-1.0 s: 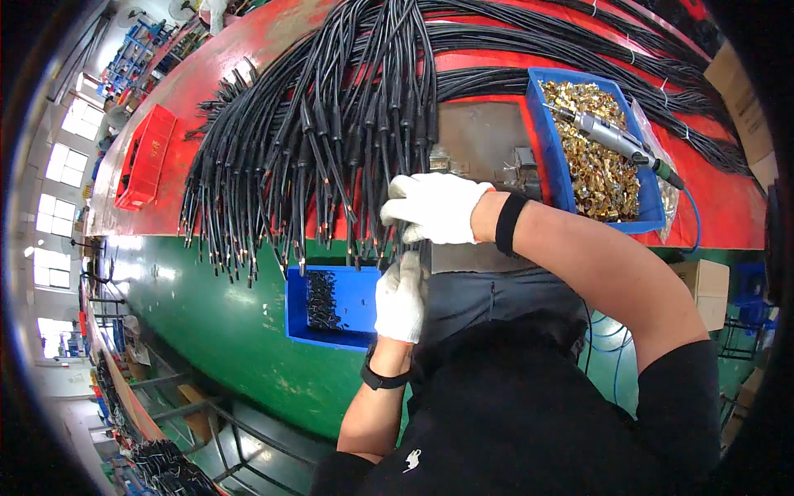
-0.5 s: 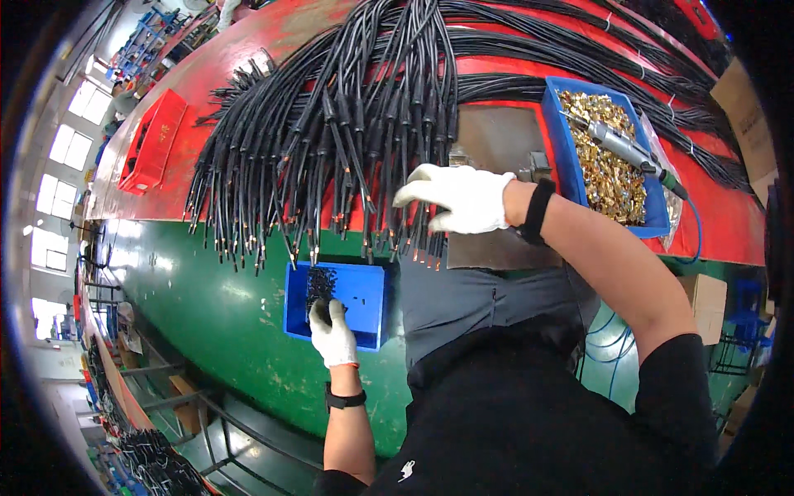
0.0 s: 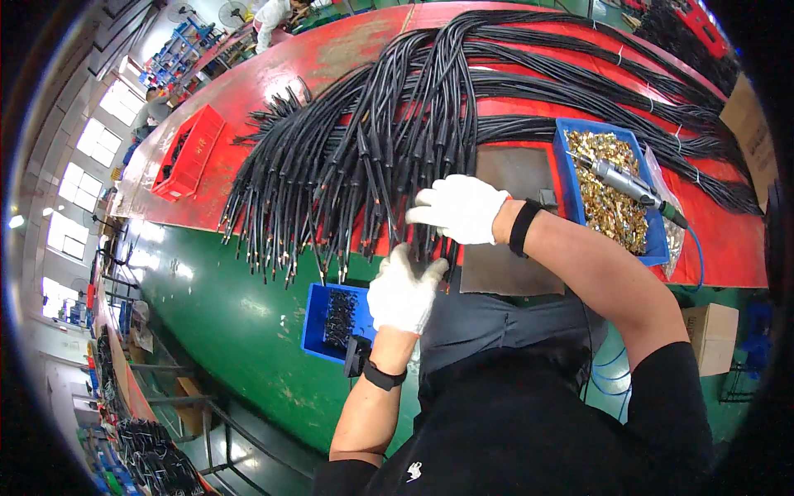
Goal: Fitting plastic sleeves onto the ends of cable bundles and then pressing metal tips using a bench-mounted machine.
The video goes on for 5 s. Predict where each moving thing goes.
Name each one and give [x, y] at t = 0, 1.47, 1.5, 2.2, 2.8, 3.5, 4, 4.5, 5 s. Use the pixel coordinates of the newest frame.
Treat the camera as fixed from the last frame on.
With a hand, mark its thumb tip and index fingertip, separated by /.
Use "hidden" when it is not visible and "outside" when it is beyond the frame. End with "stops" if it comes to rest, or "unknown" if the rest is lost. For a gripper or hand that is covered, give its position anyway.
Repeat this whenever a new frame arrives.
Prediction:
left hand: [441, 264]/[404, 251] [428, 231]/[431, 251] [429, 229]/[432, 249] [350, 321]/[354, 323] [427, 275]/[400, 261] [427, 264]/[433, 282] [424, 261]/[436, 284] [428, 274]/[433, 291] [422, 276]/[432, 294]
right hand: [439, 225]/[414, 217] [433, 229]/[422, 220] [433, 230]/[422, 220] [435, 228]/[417, 216] [448, 233]/[419, 226] [452, 245]/[427, 238] [450, 243]/[419, 245] [447, 245]/[419, 247] [442, 247]/[417, 248]

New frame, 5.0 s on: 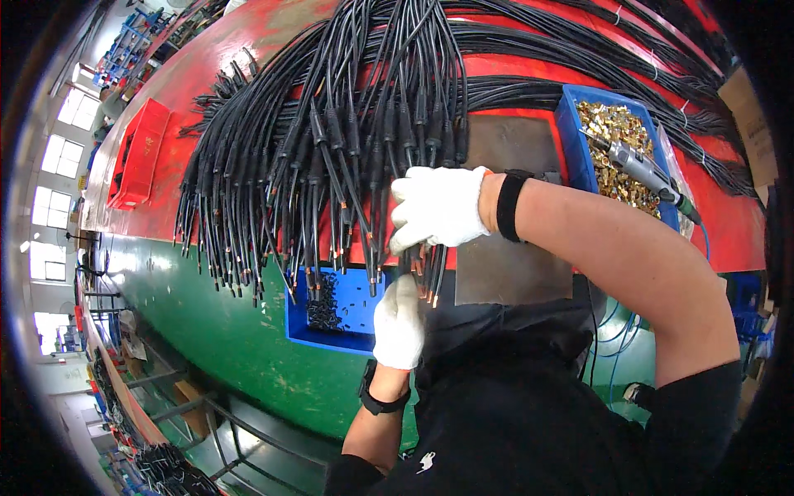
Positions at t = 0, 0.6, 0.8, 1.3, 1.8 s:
black cable with molded splitter: [406, 134] [393, 122] stops
small black plastic sleeve: hidden hidden [378, 274] [383, 241] [375, 286]
left hand: [407, 280]/[420, 296] [344, 328]/[336, 320] [386, 281]/[375, 271] [396, 253]/[381, 262] [359, 299]/[374, 289]
right hand: [427, 244]/[396, 247] [440, 234]/[407, 234] [411, 225]/[394, 213] [402, 240]/[399, 224] [387, 240]/[382, 224]

